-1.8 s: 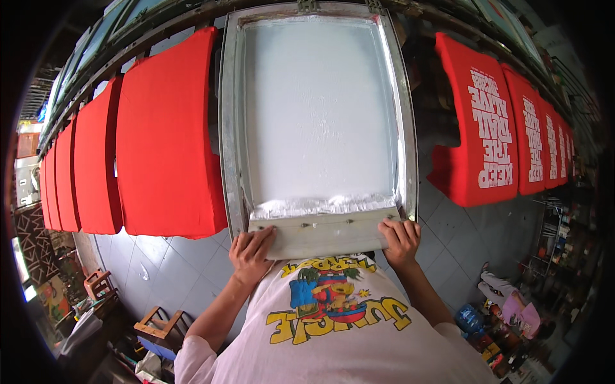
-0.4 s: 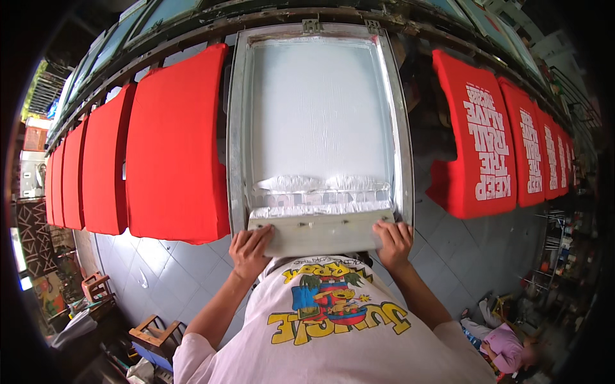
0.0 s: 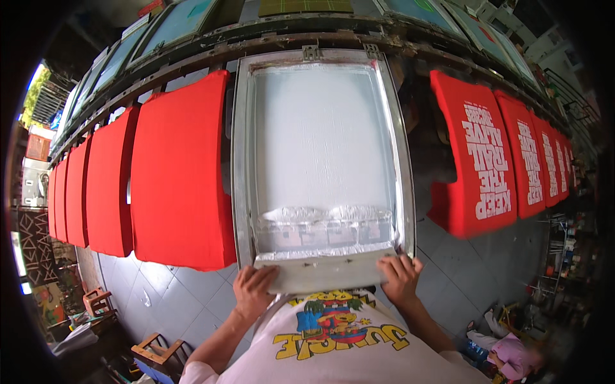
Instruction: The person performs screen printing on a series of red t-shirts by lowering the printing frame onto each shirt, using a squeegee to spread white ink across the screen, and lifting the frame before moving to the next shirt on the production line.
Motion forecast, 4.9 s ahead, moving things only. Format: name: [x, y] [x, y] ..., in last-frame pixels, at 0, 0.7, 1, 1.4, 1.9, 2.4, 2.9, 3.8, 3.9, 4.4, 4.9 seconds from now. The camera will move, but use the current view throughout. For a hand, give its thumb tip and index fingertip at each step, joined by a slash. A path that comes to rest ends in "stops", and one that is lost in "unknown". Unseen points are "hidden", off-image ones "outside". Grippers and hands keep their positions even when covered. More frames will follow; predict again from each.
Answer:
wide metal squeegee: [325, 272] [316, 136] [312, 66] [323, 194] [327, 278] [321, 196] [315, 68] [323, 273] [324, 275] [324, 267] [327, 268]
left hand: [276, 285]/[276, 273] [263, 145]/[269, 132] [274, 81]/[263, 65] [259, 203]/[257, 185] [273, 291]/[280, 278] [264, 209]/[273, 193] [276, 78]/[267, 64] [277, 286]/[279, 273] [284, 289]/[280, 275] [232, 254]/[239, 273] [229, 242]/[229, 264]
right hand: [385, 268]/[380, 265] [376, 138]/[370, 133] [360, 78]/[362, 63] [390, 193]/[391, 184] [387, 273]/[383, 269] [381, 193]/[378, 191] [364, 77]/[366, 63] [380, 276]/[374, 264] [377, 281]/[373, 265] [414, 237]/[412, 240] [427, 217]/[425, 236]

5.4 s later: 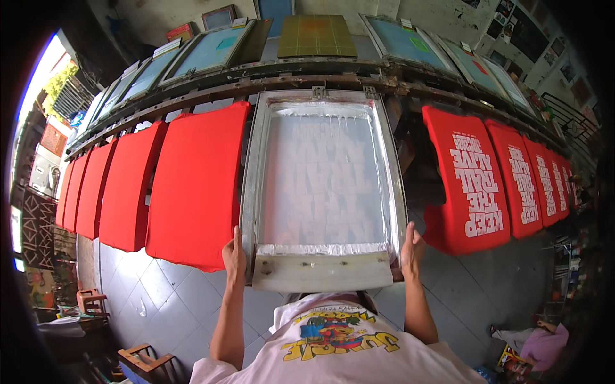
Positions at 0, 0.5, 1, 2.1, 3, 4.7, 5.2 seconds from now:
metal screen printing frame: [322, 180] [250, 199] [183, 232] [198, 195] [208, 187] stops
wide metal squeegee: [323, 272] [266, 305] [199, 321] [175, 269] [184, 262] [187, 254] [187, 254]
left hand: [236, 228]/[236, 254] [172, 280]/[189, 283] [132, 297]/[146, 301] [133, 230]/[137, 248] [146, 227]/[151, 237] unknown
right hand: [411, 222]/[404, 239] [342, 239]/[353, 244] [240, 269]/[257, 265] [242, 235]/[255, 240] [254, 231]/[264, 239] [270, 364]/[280, 358] [279, 347]/[284, 346]

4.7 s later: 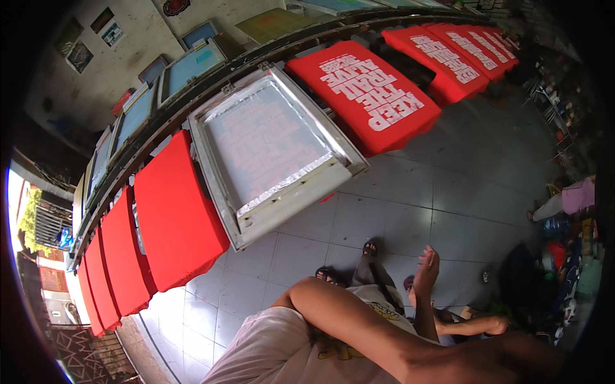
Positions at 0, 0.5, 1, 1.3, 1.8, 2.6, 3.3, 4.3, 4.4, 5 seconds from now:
wide metal squeegee: [294, 201] [294, 201] [294, 201] [294, 201] [297, 207] [291, 192] [287, 187] [247, 120] [260, 143] [297, 205]
right hand: [429, 255]/[429, 248] [413, 256]/[414, 257] [403, 250]/[410, 246] [353, 231]/[352, 208] [334, 193]/[321, 185] [331, 166]/[325, 159] [331, 156]/[323, 153] [278, 96]/[278, 95] [295, 113]/[293, 114] [338, 170]/[335, 170]

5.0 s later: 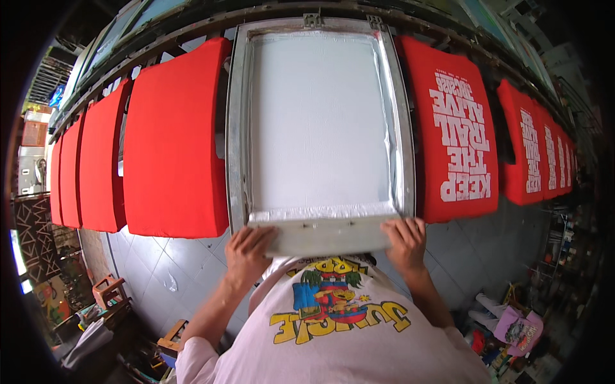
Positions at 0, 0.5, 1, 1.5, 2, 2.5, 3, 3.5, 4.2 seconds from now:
wide metal squeegee: [325, 236] [321, 177] [319, 33] [319, 107] [324, 228] [324, 206] [321, 47] [325, 204] [323, 207]
left hand: [269, 248]/[274, 232] [263, 182]/[273, 165] [277, 39]/[268, 27] [270, 106]/[264, 104] [268, 246]/[273, 229] [266, 213]/[274, 199] [272, 56]/[266, 42] [262, 205]/[265, 195] [266, 217]/[275, 197]
right hand: [389, 231]/[386, 228] [385, 171]/[379, 163] [366, 43]/[369, 32] [379, 107]/[376, 104] [388, 228]/[384, 225] [386, 198]/[381, 191] [365, 55]/[366, 45] [397, 198]/[390, 189] [386, 201]/[381, 194]

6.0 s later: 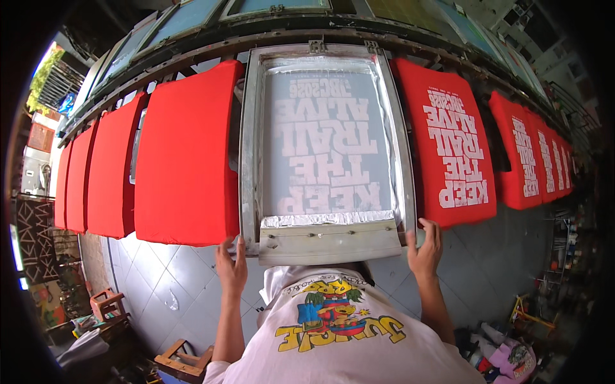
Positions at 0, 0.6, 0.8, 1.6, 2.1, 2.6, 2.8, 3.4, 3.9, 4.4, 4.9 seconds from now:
metal screen printing frame: [326, 146] [325, 142] [323, 142] [242, 153] [204, 157] [211, 156] [208, 157] [216, 156] stops
wide metal squeegee: [329, 243] [329, 242] [330, 242] [238, 266] [174, 248] [180, 242] [183, 242] [192, 242] stops
left hand: [240, 237]/[236, 239] [234, 204]/[238, 230] [235, 198]/[236, 224] [160, 232]/[168, 252] [128, 212]/[129, 231] [136, 209]/[138, 223] [139, 209]/[144, 221] [142, 143]/[147, 153] [144, 135]/[149, 152] stops
right hand: [407, 234]/[415, 225] [417, 187]/[420, 209] [419, 175]/[414, 196] [337, 190]/[337, 191] [247, 192]/[256, 202] [251, 190]/[262, 194] [245, 187]/[259, 190] [251, 119]/[262, 124] [252, 121]/[260, 135] [257, 121]/[261, 134] [257, 121]/[263, 134]

